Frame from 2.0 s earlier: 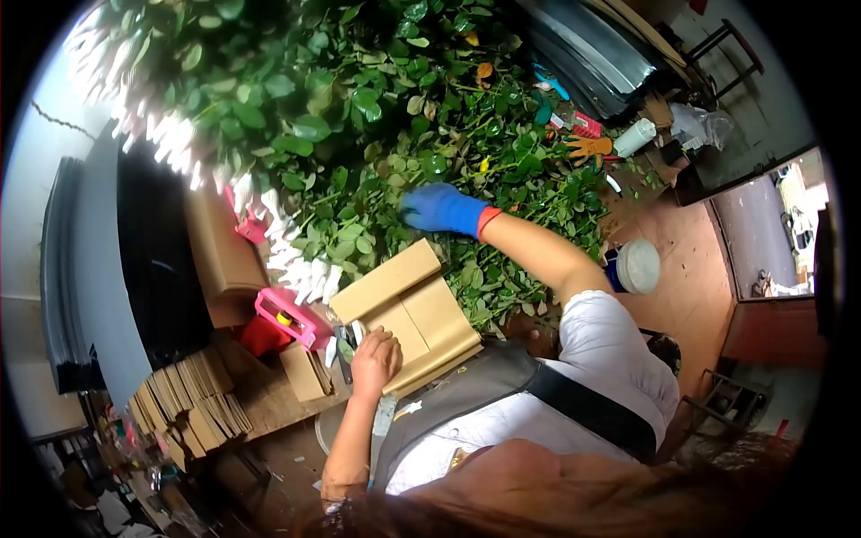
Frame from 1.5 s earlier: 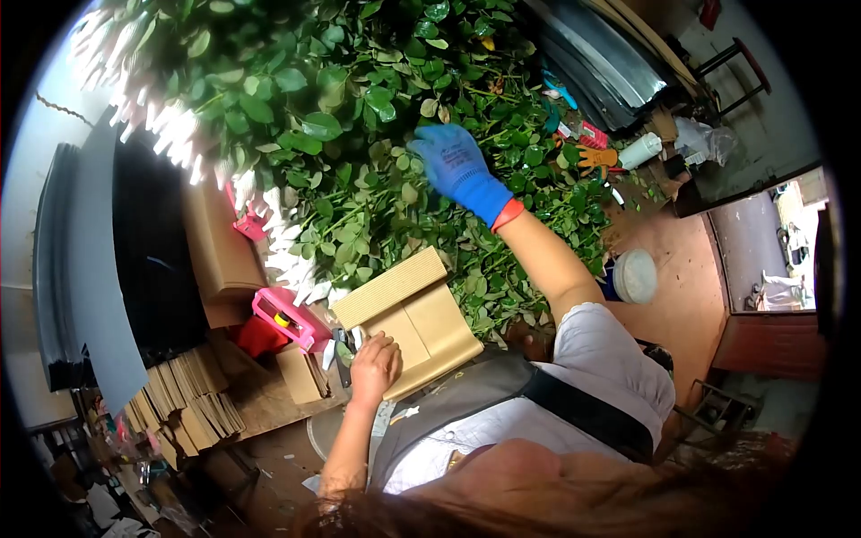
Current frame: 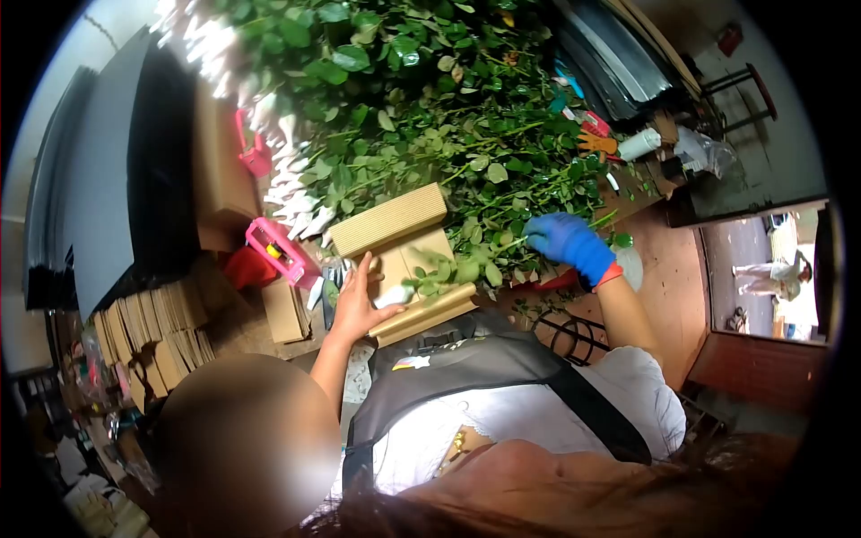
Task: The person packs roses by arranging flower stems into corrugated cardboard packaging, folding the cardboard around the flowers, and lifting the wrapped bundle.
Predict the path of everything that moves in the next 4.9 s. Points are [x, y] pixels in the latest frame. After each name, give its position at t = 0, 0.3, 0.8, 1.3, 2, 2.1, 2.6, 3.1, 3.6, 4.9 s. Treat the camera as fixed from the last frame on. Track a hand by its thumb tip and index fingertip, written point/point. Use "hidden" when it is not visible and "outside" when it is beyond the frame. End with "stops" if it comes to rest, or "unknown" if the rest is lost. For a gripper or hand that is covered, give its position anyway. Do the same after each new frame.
pink rose stem with leaves: hidden hidden [424, 150] [459, 247] [458, 264] [458, 264] [458, 264] [458, 264] [458, 264] hidden
leafy rose stem with white bud sleeve: hidden hidden hidden hidden [425, 160] [414, 137] [407, 92] [400, 109] hidden hidden
pink rose stem with leaves: hidden hidden hidden hidden hidden hidden hidden hidden [418, 141] [454, 263]
white mesh bud sleeve: hidden hidden [313, 158] [391, 281] hidden hidden hidden hidden hidden hidden
left hand: [402, 311]/[367, 252] [397, 308]/[397, 287] [401, 309]/[399, 294] [400, 308]/[379, 261] [400, 311]/[393, 281] [401, 311]/[393, 280] [402, 309]/[396, 279] [402, 310]/[396, 279] [394, 293]/[397, 282] [396, 293]/[387, 267]
right hand: [531, 240]/[528, 232] [515, 218]/[508, 209] [446, 143]/[442, 137] [510, 230]/[494, 224] [464, 160]/[455, 148] [471, 124]/[460, 108] [479, 80]/[468, 57] [435, 106]/[433, 86] [454, 146]/[446, 132] [454, 142]/[445, 137]

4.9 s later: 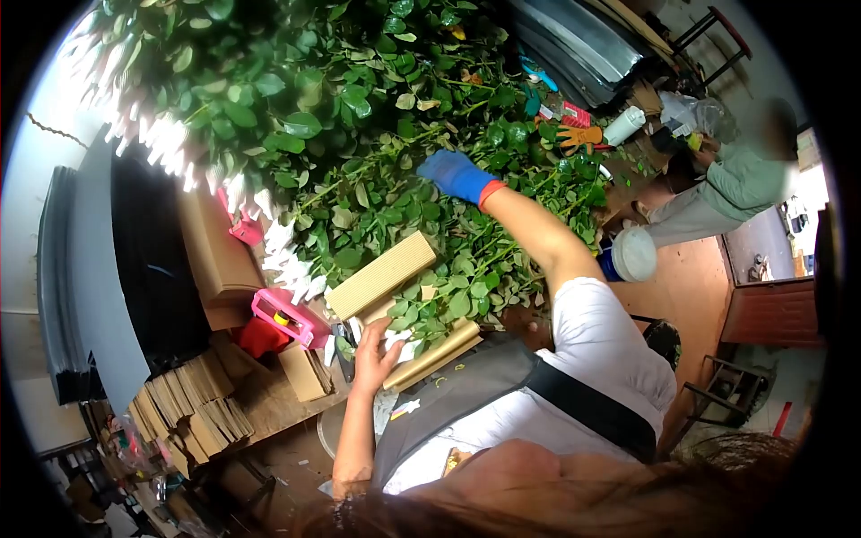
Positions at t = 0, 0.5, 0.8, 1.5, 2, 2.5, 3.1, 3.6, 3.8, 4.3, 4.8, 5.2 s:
pink rose stem with leaves: hidden hidden hidden [360, 162] [456, 261] [457, 246] [445, 273] [428, 282] stops
white mesh bud sleeve: hidden hidden hidden [253, 248] [379, 344] [382, 331] [376, 325] [369, 310] [372, 309] [353, 335] hidden hidden
left hand: [402, 343]/[389, 321] [401, 342]/[388, 321] [399, 342]/[389, 321] [394, 333]/[389, 322] [394, 333]/[369, 312] [392, 333]/[380, 314] [386, 324]/[377, 311] [386, 322]/[376, 317] [379, 316]/[366, 312] [341, 346]/[348, 341] [366, 322]/[371, 327] [364, 341]/[359, 349]
right hand: [433, 175]/[423, 173] [451, 161]/[428, 152] [445, 193]/[442, 182] [389, 149]/[373, 144] [500, 239]/[479, 229] [484, 230]/[472, 207] [490, 248]/[472, 244] [400, 317]/[394, 297] [398, 306]/[400, 290] [395, 303]/[402, 290] [398, 304]/[405, 291] [405, 316]/[403, 291]

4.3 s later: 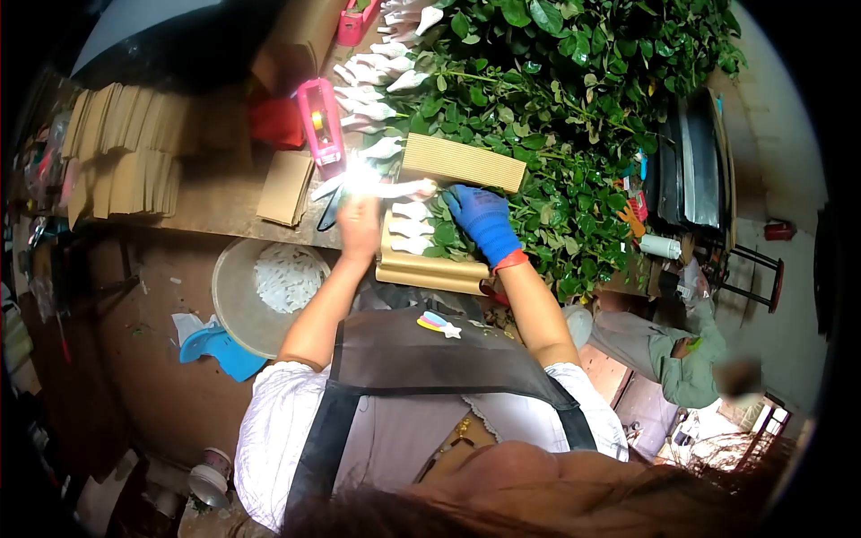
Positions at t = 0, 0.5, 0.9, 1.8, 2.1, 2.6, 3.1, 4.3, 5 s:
white mesh bud sleeve: [412, 210] [412, 210] [412, 210] [374, 225] hidden hidden hidden hidden hidden
white mesh bud sleeve: [410, 227] [410, 227] [410, 227] [409, 227] [345, 226] hidden hidden hidden hidden
white mesh bud sleeve: [412, 243] [412, 243] [412, 243] [412, 243] [412, 243] [408, 244] [332, 243] hidden hidden
left hand: [372, 190]/[381, 192] [406, 189]/[402, 199] [393, 204]/[378, 207] [399, 226]/[388, 232] [362, 232]/[356, 233] [401, 241]/[391, 247] [319, 241]/[314, 249] [414, 233]/[406, 204] [418, 222]/[405, 211]
right hand: [443, 197]/[453, 193] [442, 200]/[455, 195] [441, 215]/[453, 194] [436, 233]/[452, 193] [453, 233]/[461, 203] [434, 252]/[441, 242] [449, 247]/[454, 244] [434, 228]/[437, 222] [433, 210]/[442, 203]

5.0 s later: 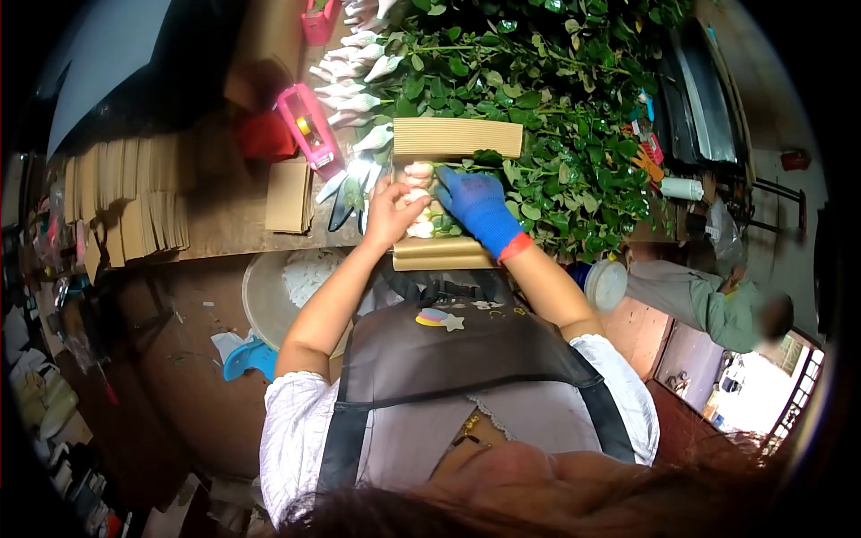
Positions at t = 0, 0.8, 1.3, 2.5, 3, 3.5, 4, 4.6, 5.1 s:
pink rose stem with leaves: [482, 174] [481, 175] [497, 183] hidden hidden hidden hidden hidden hidden
small cardboard divider: [289, 196] [289, 196] [289, 196] [289, 196] [286, 199] [297, 197] [430, 200] stops
left hand: [425, 204]/[410, 196] [420, 188]/[408, 178] [420, 188]/[408, 179] [446, 221]/[451, 176] [442, 214]/[454, 177] [443, 218]/[455, 179] [421, 207]/[429, 182] [434, 215]/[435, 207] [431, 216]/[433, 208]
right hand: [436, 190]/[445, 181] [445, 188]/[433, 167] [461, 205]/[457, 197] [464, 223]/[470, 206] [294, 204]/[280, 197] [305, 204]/[304, 198] [453, 194]/[458, 203] [535, 110]/[535, 99] [572, 106]/[569, 95]

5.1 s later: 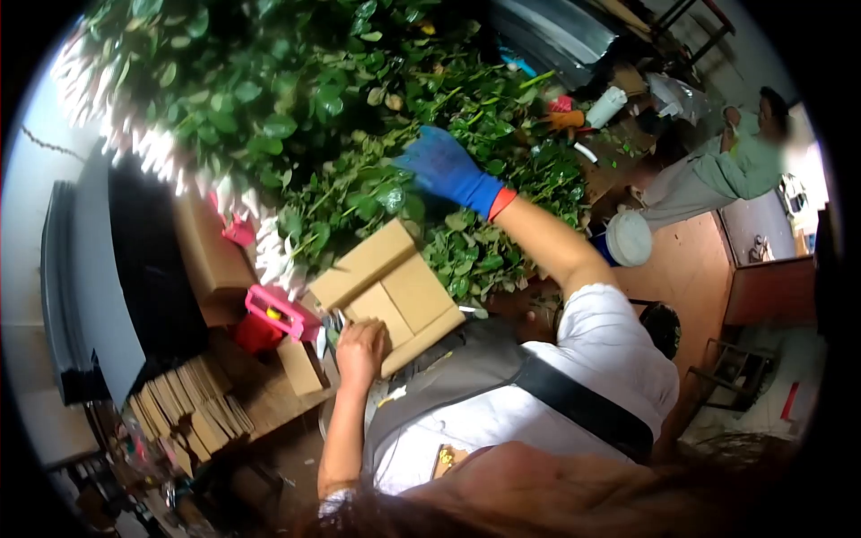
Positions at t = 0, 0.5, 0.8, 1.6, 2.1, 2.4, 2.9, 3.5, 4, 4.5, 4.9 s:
leafy rose stem with white bud sleeve: [383, 182] [373, 182] [373, 191] [449, 251] [471, 203] [447, 301] [442, 309] stops
leafy rose stem with white bud sleeve: hidden hidden hidden hidden hidden hidden hidden [395, 233] [444, 282] stops
leafy rose stem with white bud sleeve: hidden hidden hidden hidden hidden hidden hidden hidden hidden [381, 210] [389, 232]
left hand: [381, 333]/[379, 326] [381, 334]/[380, 326] [380, 334]/[377, 326] [395, 350]/[356, 304] [393, 346]/[365, 313] [395, 348]/[355, 306] [395, 349]/[386, 332] [393, 351]/[379, 322] [390, 341]/[380, 321] [383, 337]/[381, 324] [384, 333]/[380, 318]
right hand: [412, 171]/[400, 166] [450, 172]/[438, 156] [400, 183]/[392, 168] [504, 216]/[482, 211] [550, 193]/[529, 182] [502, 272]/[488, 269] [420, 196]/[414, 190] [466, 191]/[449, 185] [461, 203]/[454, 191] [422, 176]/[411, 167] [489, 185]/[477, 180]

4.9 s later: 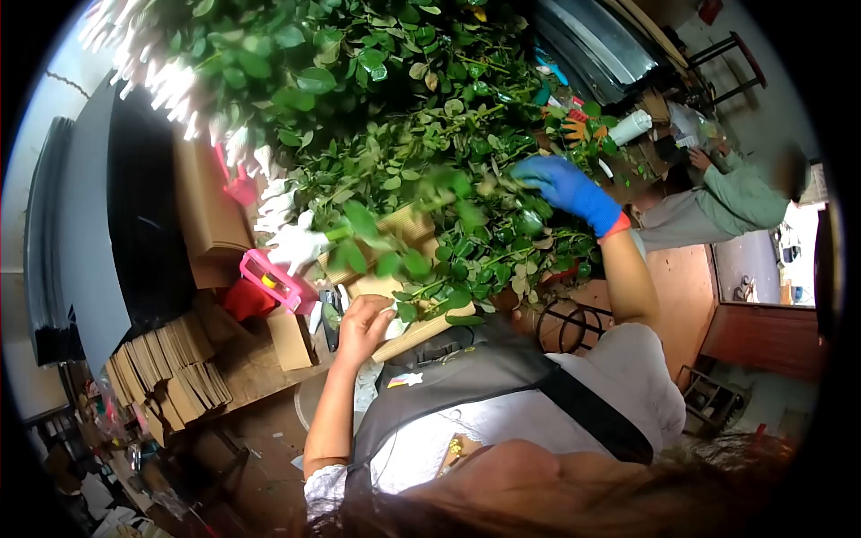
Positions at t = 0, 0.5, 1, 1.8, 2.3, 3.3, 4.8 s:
leafy rose stem with white bud sleeve: [417, 213] [453, 267] [453, 267] [453, 267] [453, 267] [453, 267] hidden
leafy rose stem with white bud sleeve: hidden hidden [396, 172] [464, 236] [455, 235] [455, 235] hidden
leafy rose stem with white bud sleeve: hidden hidden hidden hidden hidden [404, 140] [408, 265]
left hand: [391, 317]/[388, 300] [394, 313]/[384, 287] [387, 304]/[381, 291] [386, 299]/[356, 272] [387, 297]/[371, 274] stops
right hand: [525, 183]/[514, 176] [477, 206]/[463, 195] [447, 158]/[437, 141] [528, 233]/[527, 222] [430, 172]/[416, 157] [457, 115]/[459, 109] [405, 296]/[391, 271]

